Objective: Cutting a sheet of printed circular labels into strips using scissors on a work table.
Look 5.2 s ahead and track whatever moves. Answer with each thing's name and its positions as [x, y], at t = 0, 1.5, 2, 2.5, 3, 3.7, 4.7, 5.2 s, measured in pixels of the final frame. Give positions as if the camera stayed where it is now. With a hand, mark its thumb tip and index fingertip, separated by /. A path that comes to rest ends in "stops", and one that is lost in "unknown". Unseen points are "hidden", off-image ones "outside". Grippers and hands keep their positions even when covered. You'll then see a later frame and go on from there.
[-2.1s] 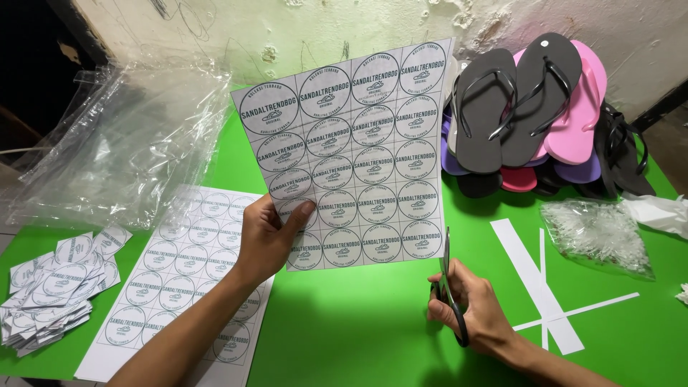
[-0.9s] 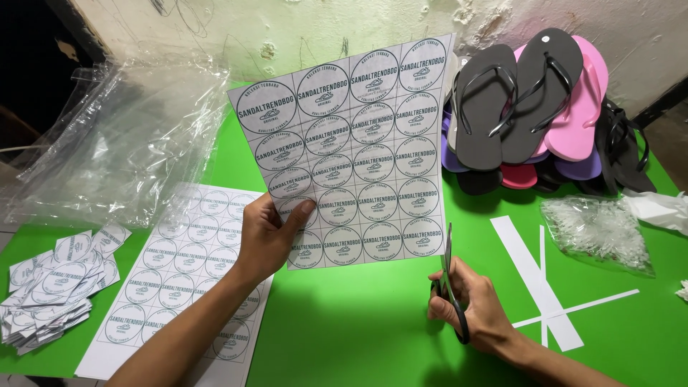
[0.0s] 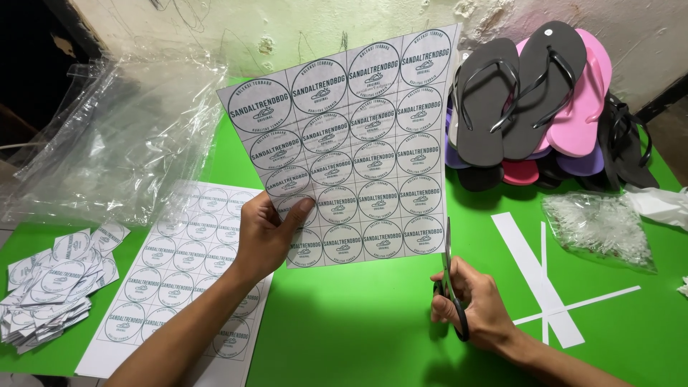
right hand: [430, 301]/[435, 288] [430, 301]/[444, 293] [429, 301]/[446, 295] [430, 300]/[449, 293] [429, 300]/[450, 295] [429, 299]/[454, 296] stops

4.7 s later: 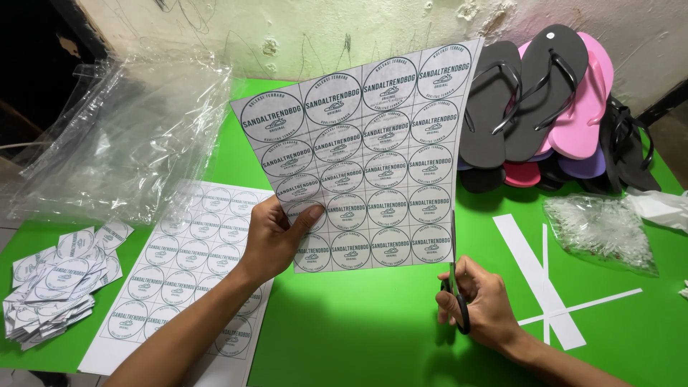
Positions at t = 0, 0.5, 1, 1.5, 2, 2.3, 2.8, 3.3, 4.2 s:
white sheet of circular labels: [363, 172] [365, 172] [365, 171] [365, 172] [365, 173] [374, 186] [375, 184] [376, 184] [366, 179]
left hand: [318, 211]/[321, 194] [318, 211]/[322, 194] [318, 210]/[321, 193] [318, 211]/[322, 194] [317, 212]/[322, 195] [325, 219]/[330, 201] [325, 219]/[330, 202] [325, 218]/[331, 204] [326, 229]/[331, 207]

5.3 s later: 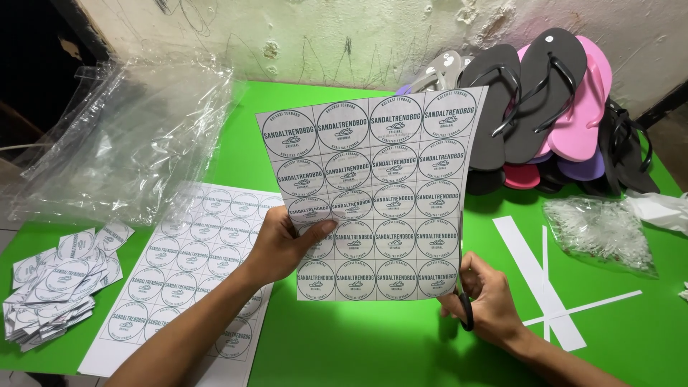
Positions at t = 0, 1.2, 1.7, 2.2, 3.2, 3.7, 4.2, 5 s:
white sheet of circular labels: [373, 203] [376, 206] [375, 205] [376, 204] [376, 213] [381, 222] stops
left hand: [331, 224]/[336, 225] [333, 227]/[338, 228] [334, 226]/[332, 234] [333, 228]/[335, 232] [335, 229]/[328, 238] [340, 236]/[342, 233] [341, 238]/[347, 223] [340, 238]/[348, 220]

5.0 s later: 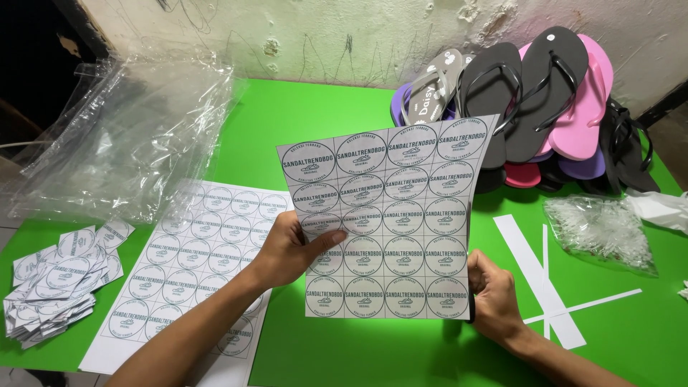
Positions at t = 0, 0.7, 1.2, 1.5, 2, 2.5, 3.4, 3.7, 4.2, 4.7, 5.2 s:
white sheet of circular labels: [384, 221] [383, 222] [378, 227] [382, 241] [384, 242] [385, 241] [384, 241] [384, 241] [386, 254] stops
left hand: [342, 237]/[349, 218] [341, 237]/[348, 218] [337, 224]/[309, 249] [340, 231]/[312, 250] [340, 233]/[327, 246] [341, 233]/[327, 246] [340, 233]/[341, 235] [342, 236]/[330, 245] [346, 241]/[332, 251] [348, 243]/[328, 254] [349, 245]/[334, 256]

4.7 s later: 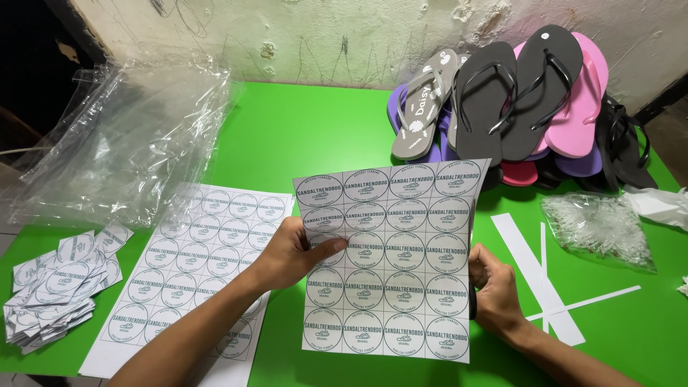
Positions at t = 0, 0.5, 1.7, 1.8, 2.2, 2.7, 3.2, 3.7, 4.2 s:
left hand: [344, 244]/[325, 255] [345, 245]/[330, 257] [346, 245]/[344, 249] [346, 245]/[338, 252] [347, 245]/[343, 248] [342, 234]/[318, 253] [348, 242]/[355, 233] stops

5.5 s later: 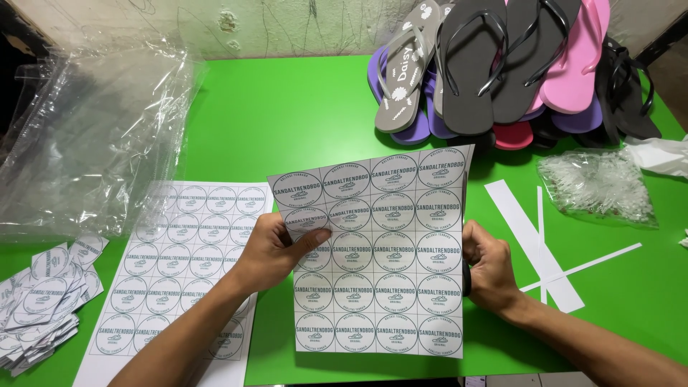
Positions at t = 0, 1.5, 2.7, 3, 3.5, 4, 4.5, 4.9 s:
white sheet of circular labels: [373, 255] [375, 263] [376, 266] stops
left hand: [326, 236]/[334, 227] [328, 245]/[338, 232] [326, 247]/[336, 237] [328, 246]/[336, 238] [328, 247]/[337, 239] [332, 247]/[324, 257] [332, 249]/[326, 256] [334, 251]/[320, 261]

